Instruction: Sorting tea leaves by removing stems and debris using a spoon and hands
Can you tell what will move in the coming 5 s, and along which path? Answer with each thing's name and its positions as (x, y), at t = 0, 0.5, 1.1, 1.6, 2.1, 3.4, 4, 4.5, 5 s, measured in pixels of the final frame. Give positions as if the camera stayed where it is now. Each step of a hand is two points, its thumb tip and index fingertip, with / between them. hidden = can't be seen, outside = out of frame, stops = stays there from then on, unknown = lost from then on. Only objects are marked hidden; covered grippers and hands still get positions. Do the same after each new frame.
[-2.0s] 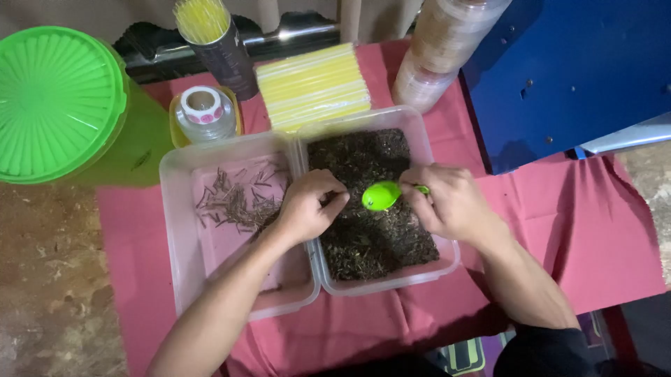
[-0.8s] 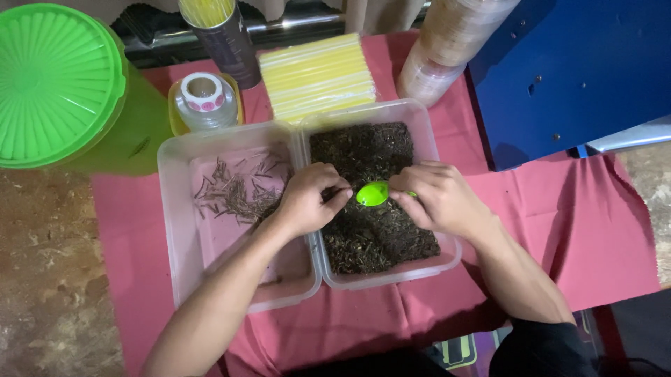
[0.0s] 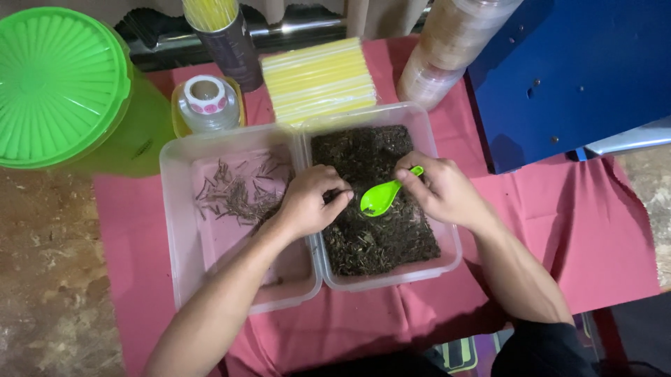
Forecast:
green plastic spoon: (386, 193) (386, 167) (380, 172) (381, 174) (385, 173) (393, 165) (373, 179) (384, 182) (385, 171)
left hand: (347, 189)/(348, 194) (343, 178)/(340, 186) (327, 174)/(322, 186) (309, 219)/(305, 224) (322, 200)/(319, 199) (291, 207)/(293, 212) (334, 197)/(335, 195) (338, 196)/(339, 192) (331, 226)/(335, 216)
right hand: (400, 174)/(396, 177) (403, 175)/(399, 169) (396, 177)/(393, 174) (396, 176)/(394, 173) (399, 175)/(396, 171) (409, 164)/(408, 161) (383, 177)/(381, 174) (390, 168)/(384, 175) (396, 170)/(394, 167)

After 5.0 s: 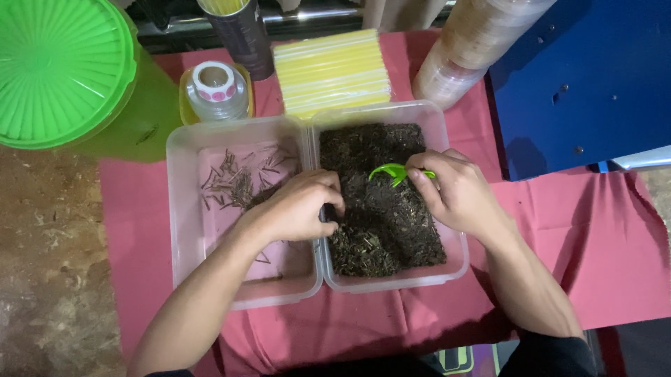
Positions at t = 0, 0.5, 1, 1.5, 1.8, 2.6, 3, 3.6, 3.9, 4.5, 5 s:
green plastic spoon: (396, 172) (404, 170) (404, 176) (374, 230) (405, 191) (431, 195) (427, 194) (429, 222) (412, 192) (404, 159) (409, 151)
left hand: (336, 224)/(341, 214) (342, 211)/(339, 209) (339, 194)/(338, 186) (334, 184)/(331, 191) (336, 183)/(333, 188) (340, 192)/(338, 196) (326, 192)/(326, 194) (330, 196)/(305, 154) (352, 191)/(335, 195) (356, 190)/(346, 188) (354, 186)/(353, 181)
right hand: (409, 171)/(407, 168) (420, 170)/(416, 166) (419, 194)/(419, 188) (385, 228)/(388, 232) (419, 188)/(418, 182) (442, 178)/(444, 175) (436, 181)/(440, 179) (422, 183)/(435, 190) (409, 163)/(412, 171) (417, 159)/(417, 155) (416, 156)/(413, 148)

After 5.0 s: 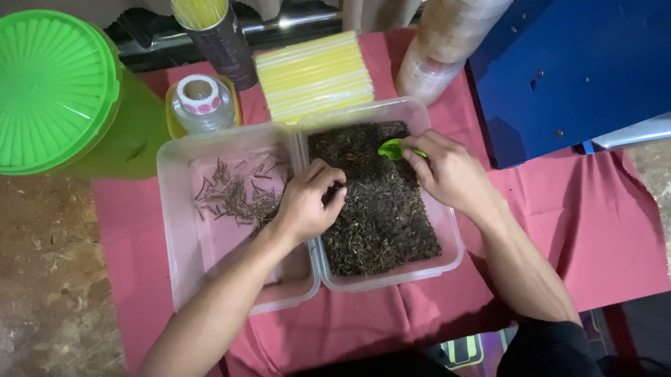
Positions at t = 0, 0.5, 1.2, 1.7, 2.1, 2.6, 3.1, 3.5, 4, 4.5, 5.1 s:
green plastic spoon: (395, 149) (408, 162) (400, 190) (399, 178) (391, 158) (403, 166) (403, 168) (409, 166) (410, 162) (416, 207) (415, 205)
left hand: (345, 187)/(343, 182) (353, 189)/(353, 182) (348, 186)/(351, 184) (336, 178)/(349, 175) (336, 183)/(350, 175) (335, 186)/(342, 185) (357, 213)/(357, 210) (351, 203)/(352, 200) (352, 198)/(353, 182) (362, 219)/(363, 215) (365, 232)/(362, 230)
right hand: (403, 153)/(400, 146) (416, 161)/(417, 157) (399, 178)/(400, 181) (407, 164)/(399, 167) (411, 166)/(401, 158) (418, 163)/(414, 159) (414, 163)/(411, 159) (424, 164)/(420, 158) (418, 170)/(413, 165) (422, 198)/(422, 194) (421, 196)/(421, 190)

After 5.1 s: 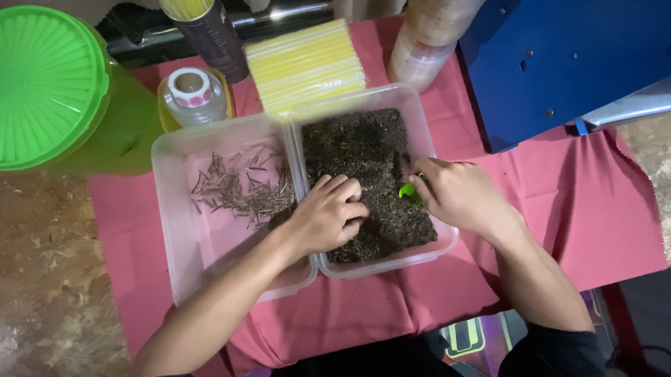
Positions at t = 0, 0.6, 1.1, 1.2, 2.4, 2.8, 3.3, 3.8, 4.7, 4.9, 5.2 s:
green plastic spoon: (409, 191) (394, 190) (394, 186) (396, 185) (415, 205) (394, 184) (371, 156) (387, 149) (375, 160) (388, 150) (386, 165)
left hand: (360, 220)/(358, 218) (347, 198)/(344, 200) (353, 195)/(346, 194) (352, 194)/(346, 195) (348, 197)/(346, 191) (346, 191)/(347, 190) (328, 168)/(335, 154) (330, 166)/(333, 156) (329, 172)/(337, 162) stops
right hand: (414, 182)/(415, 176) (398, 182)/(401, 185) (400, 178)/(400, 173) (401, 176)/(401, 171) (417, 187)/(416, 186) (392, 169)/(395, 170) (383, 154)/(381, 150) (404, 141)/(399, 143) (389, 149)/(384, 148) (394, 142)/(395, 140) (388, 155)/(388, 152)

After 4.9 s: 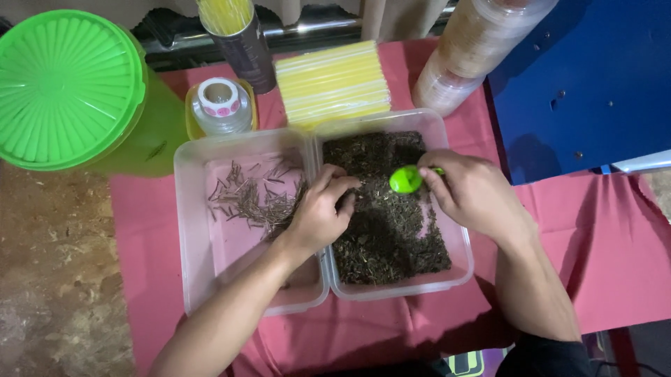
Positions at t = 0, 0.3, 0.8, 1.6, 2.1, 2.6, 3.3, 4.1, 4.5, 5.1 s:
green plastic spoon: (411, 178) (407, 192) (389, 193) (385, 170) (423, 168) (420, 198) (394, 155) (399, 171) (393, 170) (396, 176)
right hand: (418, 172)/(419, 169) (411, 183)/(410, 179) (394, 196)/(391, 197) (401, 178)/(393, 175) (431, 172)/(428, 169) (427, 184)/(430, 188) (409, 160)/(400, 153) (422, 156)/(410, 159) (412, 170)/(402, 167) (418, 161)/(409, 166)

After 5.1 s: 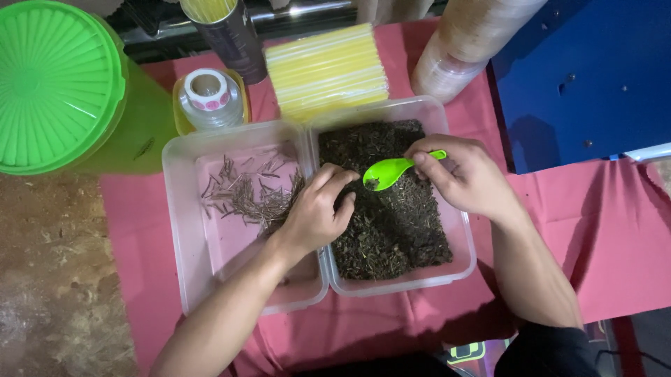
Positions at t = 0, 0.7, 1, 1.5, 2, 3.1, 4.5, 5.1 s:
green plastic spoon: (395, 169) (396, 143) (396, 175) (395, 124) (386, 159) (411, 181) (415, 175) (373, 202)
left hand: (352, 192)/(359, 177) (352, 192)/(357, 174) (349, 190)/(352, 178) (346, 186)/(351, 175) (346, 184)/(353, 167) (347, 186)/(360, 179) (337, 179)/(350, 173) (334, 180)/(348, 163)
right hand: (418, 153)/(408, 158) (404, 156)/(398, 153) (412, 195)/(405, 184) (403, 147)/(398, 130) (392, 160)/(382, 158) (423, 170)/(411, 182) (432, 166)/(425, 162) (379, 187)/(385, 194)

